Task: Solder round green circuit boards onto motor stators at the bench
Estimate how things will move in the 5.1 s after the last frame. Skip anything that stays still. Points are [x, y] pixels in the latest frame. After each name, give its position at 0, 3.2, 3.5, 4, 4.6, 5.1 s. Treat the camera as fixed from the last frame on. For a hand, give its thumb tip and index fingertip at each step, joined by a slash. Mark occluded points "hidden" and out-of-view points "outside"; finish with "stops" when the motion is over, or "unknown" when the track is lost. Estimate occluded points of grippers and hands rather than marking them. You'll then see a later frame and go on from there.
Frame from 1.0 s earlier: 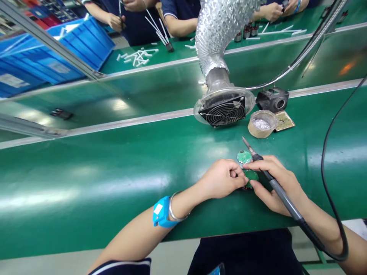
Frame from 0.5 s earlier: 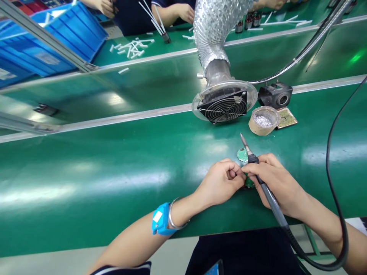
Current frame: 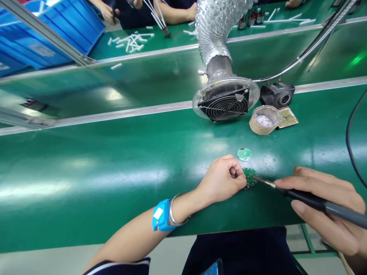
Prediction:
soldering iron: [318, 203] [275, 176] [281, 188] [278, 184] [283, 192] [281, 196]
round green circuit board: [249, 177] [246, 179] [250, 186] [250, 181] stops
motor stator with copper coils: [248, 186] [240, 174] [243, 183] [245, 178] [242, 179] [238, 181]
right hand: [295, 198]/[279, 187] [259, 175]/[252, 178] [260, 177]/[253, 181] [259, 175]/[253, 176] [261, 181]/[253, 184] [265, 189]/[250, 188]

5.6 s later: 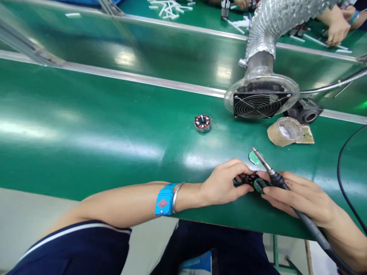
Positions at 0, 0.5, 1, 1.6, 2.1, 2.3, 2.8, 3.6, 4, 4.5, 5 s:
soldering iron: [295, 205] [289, 195] [289, 196] [273, 200] [267, 203] [265, 202] [267, 201] [272, 203] [273, 215] [259, 176] [268, 186]
round green circuit board: [260, 185] [257, 181] [257, 182] [255, 186] [254, 188] [257, 189] [257, 186] [254, 186] [240, 205] stops
motor stator with copper coils: [245, 180] [243, 181] [250, 182] hidden hidden hidden hidden hidden [235, 195] stops
motor stator with copper coils: [202, 123] [202, 123] [202, 123] [202, 123] [202, 123] [202, 123] [202, 123] [202, 123] [202, 123] [241, 162] [250, 172]
left hand: [250, 189]/[253, 177] [253, 188]/[250, 183] [250, 188]/[251, 184] [259, 200]/[258, 181] [258, 201]/[259, 181] [261, 203]/[263, 181] [258, 209]/[263, 167] [239, 190]/[252, 181] [206, 136]/[209, 114] [238, 165]/[236, 159] [237, 164]/[232, 166]
right hand: [270, 196]/[261, 191] [261, 190]/[260, 178] [257, 193]/[262, 178] [249, 202]/[260, 179] [249, 195]/[259, 174] [252, 197]/[264, 172] [251, 197]/[265, 172] [252, 196]/[259, 177] [252, 209]/[255, 193] [244, 172]/[249, 159] [252, 181]/[255, 170]

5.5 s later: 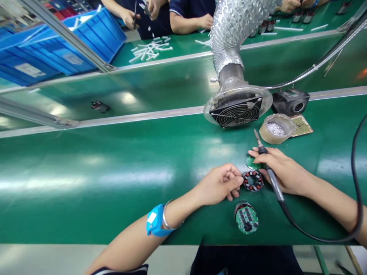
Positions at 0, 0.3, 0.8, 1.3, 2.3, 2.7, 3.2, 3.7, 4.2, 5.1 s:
soldering iron: [271, 174] [291, 175] [287, 192] [284, 189] [276, 194] [275, 199] [274, 200] [325, 253] [319, 250] [283, 205]
round green circuit board: [253, 163] [265, 163] [249, 170] [247, 166] [249, 175] [253, 184] [251, 182] [254, 181] [254, 181] [250, 182]
motor stator with copper coils: [253, 181] [252, 181] [251, 181] [251, 183] [246, 184] hidden hidden hidden hidden [242, 183]
left hand: [246, 181]/[239, 180] [244, 184]/[239, 184] [238, 179]/[239, 177] [241, 182]/[241, 177] [241, 180]/[246, 166] [248, 188]/[244, 185] [250, 185]/[245, 187] [246, 185]/[247, 187] [246, 184]/[248, 187] [234, 187]/[240, 188]
right hand: [264, 171]/[255, 165] [263, 175]/[264, 160] [259, 183]/[257, 170] [258, 176]/[253, 172] [256, 182]/[251, 176] [262, 190]/[246, 184] [258, 185]/[249, 182] [300, 226]/[284, 210] [295, 226]/[281, 215] [264, 190]/[254, 185]

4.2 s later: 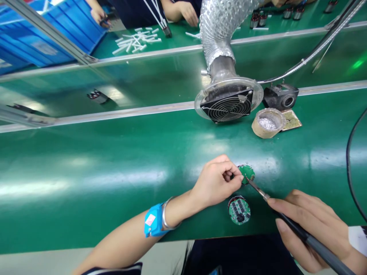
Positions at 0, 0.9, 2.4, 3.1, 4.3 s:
soldering iron: [304, 234] [272, 195] [270, 198] [323, 235] [319, 207]
left hand: [238, 177]/[240, 180] [227, 181]/[232, 182] [243, 182]/[240, 184] [239, 181]/[241, 186] [240, 180]/[240, 184]
right hand: [283, 214]/[270, 203] [256, 182]/[245, 177] [254, 183]/[243, 176] [298, 218]/[284, 205] [289, 194]/[285, 182]

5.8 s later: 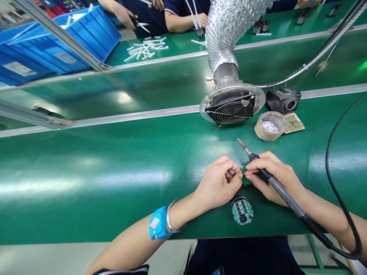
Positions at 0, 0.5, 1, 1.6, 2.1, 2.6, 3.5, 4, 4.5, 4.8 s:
soldering iron: [274, 183] [308, 188] [310, 192] [321, 183] [322, 191] [312, 194] hidden hidden [317, 167] [276, 186]
motor stator with copper coils: hidden hidden hidden hidden hidden hidden [111, 95] [111, 95] [118, 94] [181, 136]
left hand: [239, 177]/[240, 179] [238, 176]/[240, 180] [238, 175]/[239, 180] [238, 175]/[238, 180] [238, 176]/[239, 180] [238, 176]/[239, 180] [240, 177]/[239, 178] [158, 114]/[148, 106] [136, 93]/[128, 95] [193, 141]/[186, 130]
right hand: [253, 174]/[248, 170] [286, 187]/[273, 176] [286, 190]/[273, 184] [301, 181]/[290, 172] [300, 185]/[289, 177] [287, 192]/[274, 188] unknown

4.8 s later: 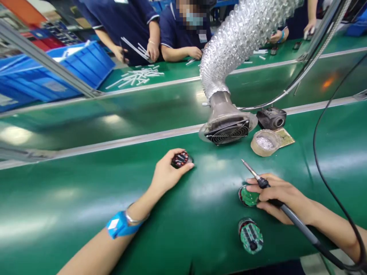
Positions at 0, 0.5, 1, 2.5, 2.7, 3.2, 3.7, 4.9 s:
soldering iron: [281, 205] [280, 214] [278, 211] [281, 197] [282, 194] [272, 206] [266, 213] [269, 208]
motor stator with copper coils: [181, 160] [187, 164] stops
left hand: [192, 163]/[184, 152] [246, 203]/[247, 193] [247, 203]/[243, 192] [258, 217]/[254, 192] [260, 211]/[254, 191] [251, 205]/[252, 186] [259, 210]/[253, 184] [246, 232]/[245, 190]
right hand: [262, 203]/[260, 203] [255, 200]/[251, 204] [257, 200]/[248, 196] [258, 204]/[254, 186] [260, 218]/[257, 187] [253, 206]/[255, 191] [256, 208]/[251, 186] [255, 208]/[253, 189]

